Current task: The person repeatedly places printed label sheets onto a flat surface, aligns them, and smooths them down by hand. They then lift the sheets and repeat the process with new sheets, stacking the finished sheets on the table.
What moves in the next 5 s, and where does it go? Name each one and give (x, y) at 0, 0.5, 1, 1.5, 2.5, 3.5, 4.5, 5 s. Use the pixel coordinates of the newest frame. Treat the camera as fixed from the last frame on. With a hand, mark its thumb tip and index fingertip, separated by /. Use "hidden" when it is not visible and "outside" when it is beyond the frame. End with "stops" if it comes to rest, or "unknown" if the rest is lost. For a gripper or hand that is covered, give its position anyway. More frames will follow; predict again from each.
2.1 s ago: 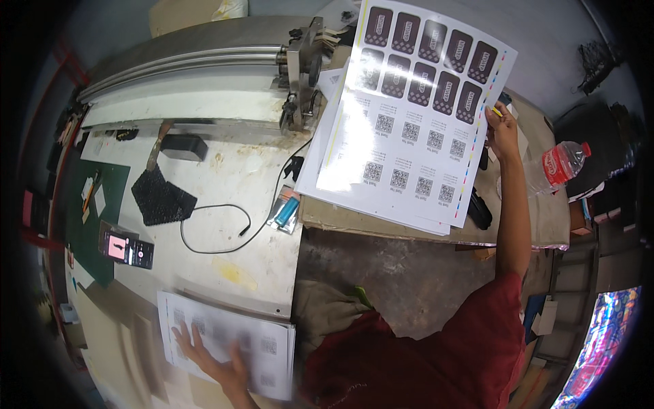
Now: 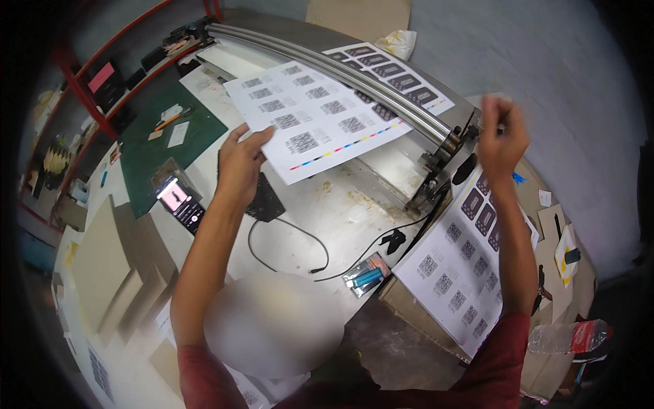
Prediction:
glossy printed label sheet: (335, 107) (111, 274) (166, 386) (204, 368) (180, 393) stops
tan cardboard sheet: (98, 266) (98, 266) (98, 266) (98, 266) (242, 329) (232, 343) stops
left hand: (269, 128)/(264, 123) (57, 263)/(62, 221) (153, 395)/(135, 374) (178, 384)/(162, 367) (179, 355)/(161, 339) (190, 347)/(179, 332) (198, 351)/(177, 332) (215, 362)/(178, 333)
right hand: (473, 102)/(487, 101) (375, 188)/(349, 169) (168, 292)/(152, 282) (129, 303)/(110, 290) (272, 322)/(272, 293) (269, 321)/(266, 297) (267, 321)/(264, 298) (276, 321)/(273, 298)

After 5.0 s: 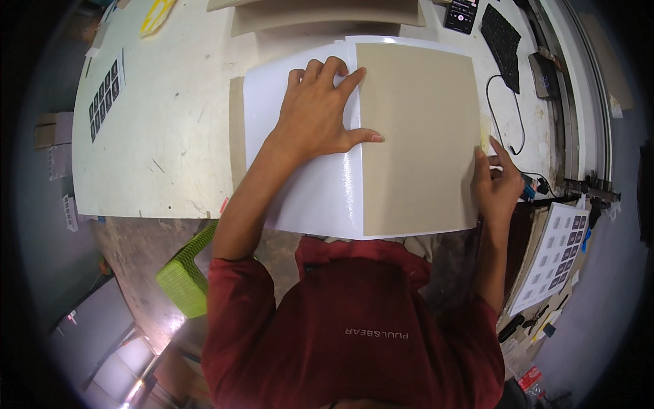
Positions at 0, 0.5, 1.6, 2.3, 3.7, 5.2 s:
glossy printed label sheet: (355, 151) (356, 142) (418, 137) stops
glossy printed label sheet: (551, 256) (551, 256) (551, 256) (551, 256) (544, 244) hidden
left hand: (377, 138)/(358, 74) (344, 245)/(338, 183) (417, 194)/(381, 127) (400, 185)/(374, 124) (286, 122)/(262, 95) unknown
right hand: (482, 156)/(494, 138) (417, 179)/(424, 149) (405, 98)/(422, 59) (419, 231)/(445, 186) (551, 292)/(551, 304) unknown

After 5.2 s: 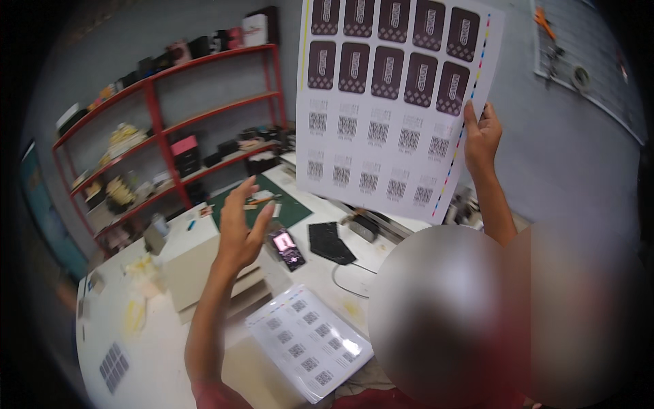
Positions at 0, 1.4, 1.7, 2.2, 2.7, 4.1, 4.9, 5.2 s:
glossy printed label sheet: (388, 102) (134, 214) (132, 211) (106, 167) (102, 180) (119, 199) stops
left hand: (269, 209)/(251, 179) (100, 284)/(104, 288) (95, 278)/(100, 282) (58, 237)/(63, 242) (40, 250)/(47, 258) (73, 273)/(78, 280) (68, 270)/(74, 277) (67, 267)/(72, 275)
right hand: (467, 103)/(464, 101) (177, 143)/(176, 152) (172, 129)/(172, 138) (158, 81)/(158, 91) (170, 87)/(167, 97) (176, 118)/(175, 126) stops

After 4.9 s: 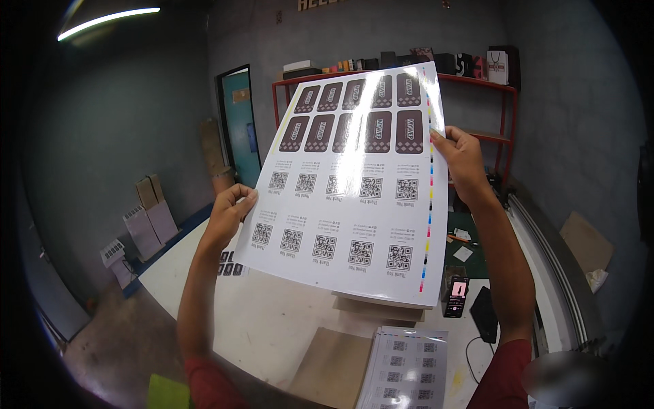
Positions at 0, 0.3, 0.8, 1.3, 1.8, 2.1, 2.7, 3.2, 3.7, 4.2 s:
glossy printed label sheet: (344, 172) (344, 172) (347, 173) (348, 173) (348, 173) (348, 171) (346, 173) (355, 176) (391, 185) (365, 169)
left hand: (254, 192)/(256, 199) (254, 189)/(256, 197) (256, 185)/(257, 192) (257, 184)/(258, 191) (257, 186)/(260, 193) (256, 185)/(259, 192) (251, 189)/(255, 195) (259, 189)/(261, 198) (299, 178)/(300, 185) (274, 173)/(262, 164)
right hand: (432, 132)/(427, 138) (433, 135)/(428, 141) (433, 138)/(430, 141) (435, 137)/(431, 141) (435, 136)/(431, 140) (435, 135)/(431, 141) (434, 133)/(429, 141) (444, 143)/(441, 142) (476, 164)/(474, 163) (447, 148)/(445, 144)

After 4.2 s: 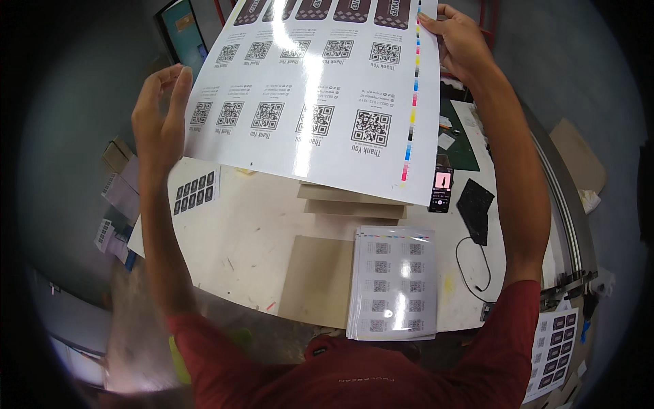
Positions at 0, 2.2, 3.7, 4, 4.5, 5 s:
glossy printed label sheet: (312, 46) (286, 54) (309, 61) (370, 76) (604, 171) (617, 215)
left hand: (186, 75)/(177, 72) (332, 214)/(343, 212) (313, 201)/(321, 196) (284, 183)/(290, 177) (420, 198)/(427, 188) (539, 226)/(533, 221)
right hand: (418, 14)/(415, 12) (405, 7)/(404, 5) (431, 39)/(430, 34) (468, 76)/(468, 72) (620, 219)/(623, 218) (617, 254)/(619, 256)

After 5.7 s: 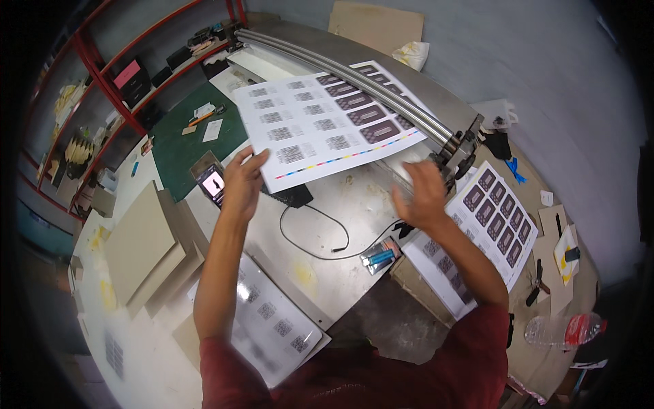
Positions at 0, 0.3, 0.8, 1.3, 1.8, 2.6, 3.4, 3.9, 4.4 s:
glossy printed label sheet: (329, 118) (270, 155) (231, 314) (258, 318) stops
tan cardboard sheet: (141, 243) (141, 243) (141, 243) (141, 243) (141, 243) (206, 202) (251, 317) stops
left hand: (266, 151)/(263, 145) (166, 209)/(166, 191) (152, 366)/(129, 341) (185, 353)/(174, 340) (259, 354)/(248, 337) (256, 351)/(244, 337) (223, 337)/(213, 323) stops
right hand: (401, 184)/(406, 164) (384, 181)/(377, 166) (210, 244)/(188, 230) (225, 271)/(215, 265) (212, 272)/(203, 262) (227, 199)/(234, 167) (289, 295)/(284, 277) stops

